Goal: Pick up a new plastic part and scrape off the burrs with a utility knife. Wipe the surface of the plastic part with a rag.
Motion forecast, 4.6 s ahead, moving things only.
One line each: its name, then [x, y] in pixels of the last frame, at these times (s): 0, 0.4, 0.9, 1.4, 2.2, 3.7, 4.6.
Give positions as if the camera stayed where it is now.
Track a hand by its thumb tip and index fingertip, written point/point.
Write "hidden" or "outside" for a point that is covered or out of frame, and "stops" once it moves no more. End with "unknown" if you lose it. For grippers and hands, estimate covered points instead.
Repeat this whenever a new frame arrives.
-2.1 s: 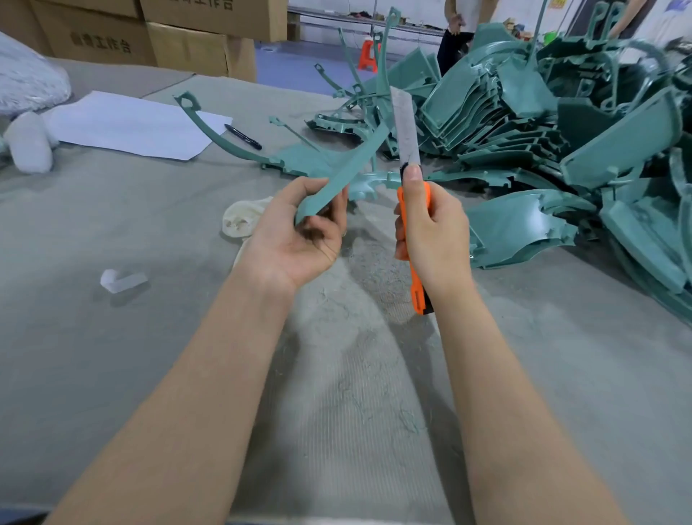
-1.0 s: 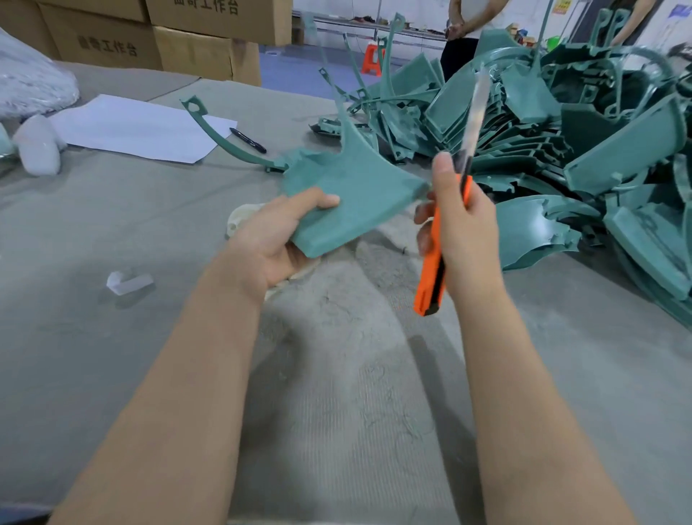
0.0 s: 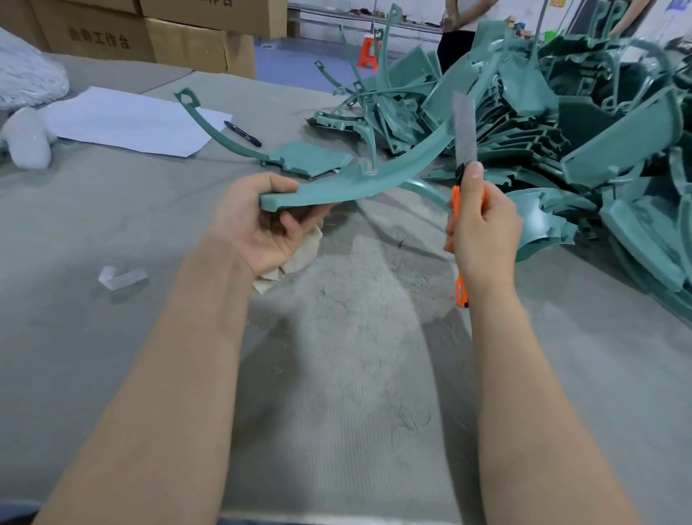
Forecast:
green plastic part with long curved arm: [362, 182] [354, 178] [339, 166] [252, 119] [272, 100] [198, 119] [375, 133]
orange utility knife: [463, 203] [440, 205] [368, 218] [410, 237] [415, 290] stops
off-white rag: [294, 251] [294, 251] [294, 251] [294, 251] [294, 251] [278, 244] [341, 235]
left hand: [299, 196]/[317, 191] [303, 194]/[324, 186] [298, 188]/[317, 180] [238, 141]/[247, 131] [244, 119]/[267, 104] [188, 144]/[216, 131] [315, 132]/[349, 135]
right hand: [478, 156]/[462, 218] [442, 162]/[425, 222] [352, 188]/[360, 241] [400, 184]/[397, 225] [439, 158]/[385, 155] [287, 225]/[289, 227] [374, 201]/[366, 181]

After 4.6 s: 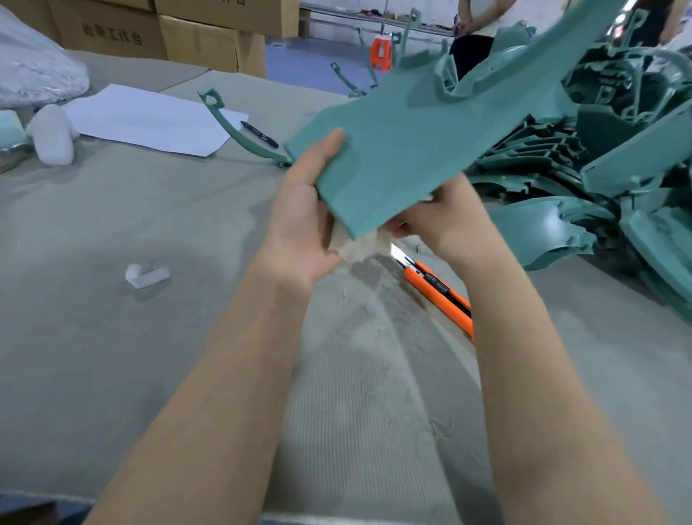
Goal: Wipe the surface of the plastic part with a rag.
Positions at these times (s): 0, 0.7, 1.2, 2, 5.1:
green plastic part with long curved arm: [405, 141] [330, 140] [388, 162] [375, 162] [341, 217]
off-white rag: [365, 240] [402, 174] [510, 201] [362, 179] [485, 233]
left hand: [345, 139]/[379, 142] [356, 165]/[361, 146] [375, 166]/[378, 149] [307, 139]/[355, 131] [317, 207]/[333, 190]
right hand: [397, 207]/[389, 187] [413, 180]/[402, 163] [538, 212]/[545, 169] [318, 190]/[310, 152] [507, 192]/[496, 194]

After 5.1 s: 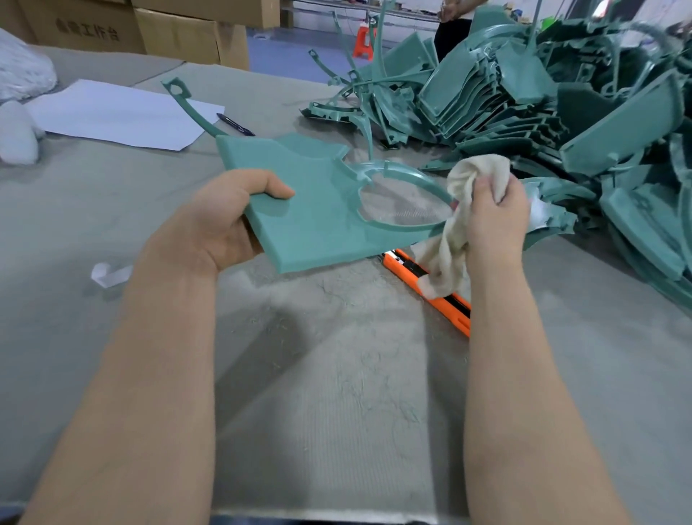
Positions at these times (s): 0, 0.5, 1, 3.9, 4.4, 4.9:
green plastic part with long curved arm: [314, 206] [310, 213] [343, 182] hidden hidden [326, 184]
off-white rag: [463, 217] [475, 217] [407, 138] hidden hidden [357, 188]
left hand: [288, 195]/[304, 178] [285, 196]/[303, 182] [343, 164]/[355, 163] unknown
right hand: [484, 174]/[473, 176] [522, 178]/[493, 185] [418, 144]/[435, 115] unknown

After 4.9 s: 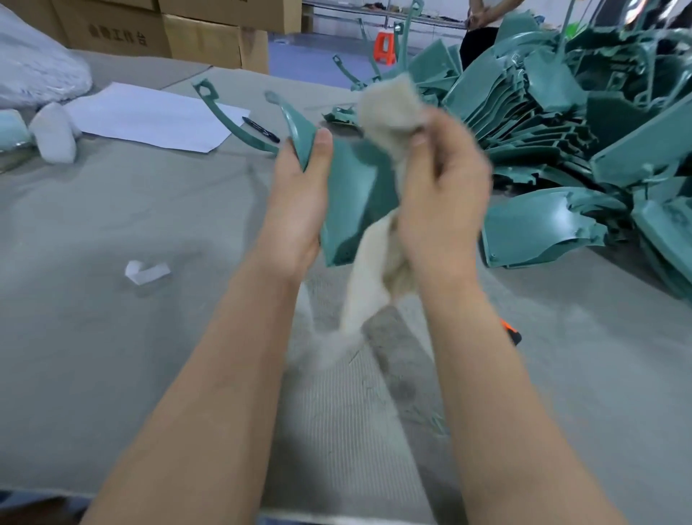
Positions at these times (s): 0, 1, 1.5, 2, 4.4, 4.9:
green plastic part with long curved arm: [355, 189] [342, 284] [336, 296] [327, 283] [363, 169] [369, 159]
off-white rag: [387, 195] [443, 283] [453, 290] [446, 258] [429, 149] [436, 205]
left hand: [323, 132]/[337, 136] [396, 173]/[405, 234] [394, 182]/[408, 238] [378, 181]/[395, 231] [317, 131]/[354, 126] [284, 118]/[310, 108]
right hand: [423, 142]/[409, 116] [443, 144]/[459, 195] [475, 155]/[482, 207] [468, 172]/[444, 198] [407, 145]/[421, 142] [492, 163]/[445, 172]

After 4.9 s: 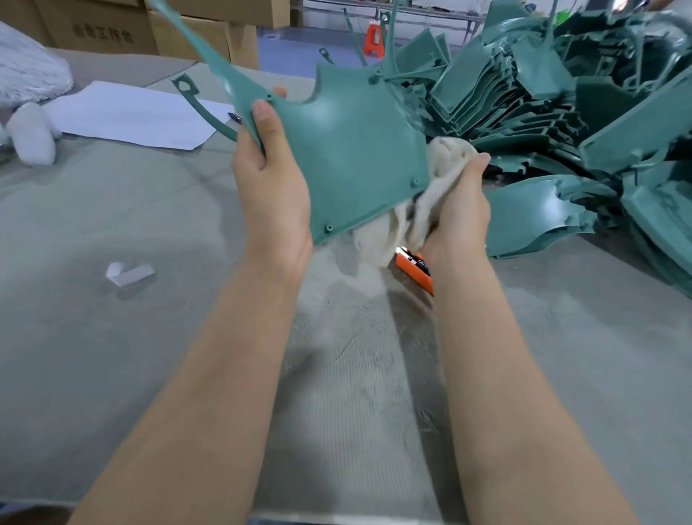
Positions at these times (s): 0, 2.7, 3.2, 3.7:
green plastic part with long curved arm: [351, 152] hidden [295, 175] [406, 160]
off-white rag: [424, 197] hidden [366, 226] [423, 261]

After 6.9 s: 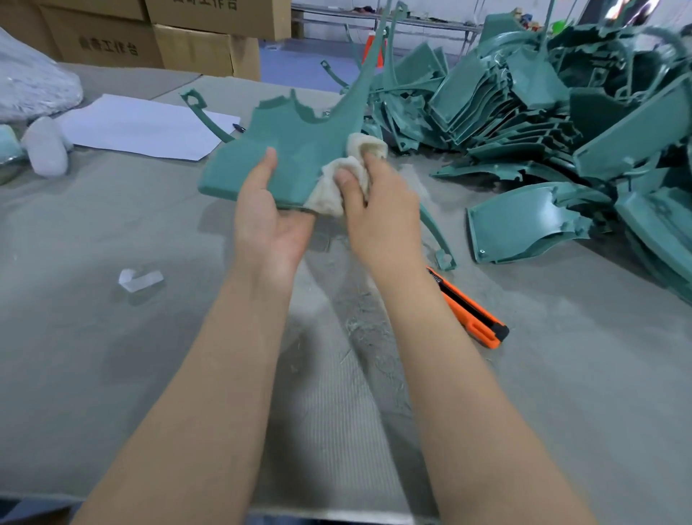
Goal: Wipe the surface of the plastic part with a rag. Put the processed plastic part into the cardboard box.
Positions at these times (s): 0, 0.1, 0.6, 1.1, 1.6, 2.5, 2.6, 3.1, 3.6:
green plastic part with long curved arm: hidden [304, 149] [354, 203] [344, 213] [336, 206] outside hidden hidden hidden
off-white rag: [346, 175] [350, 190] [504, 187] [526, 206] [517, 199] [340, 229] [340, 229] hidden hidden
right hand: [336, 171]/[347, 160] [349, 171]/[361, 168] [515, 181]/[507, 175] [560, 206]/[518, 200] [543, 187]/[518, 189] [12, 130]/outside outside unknown

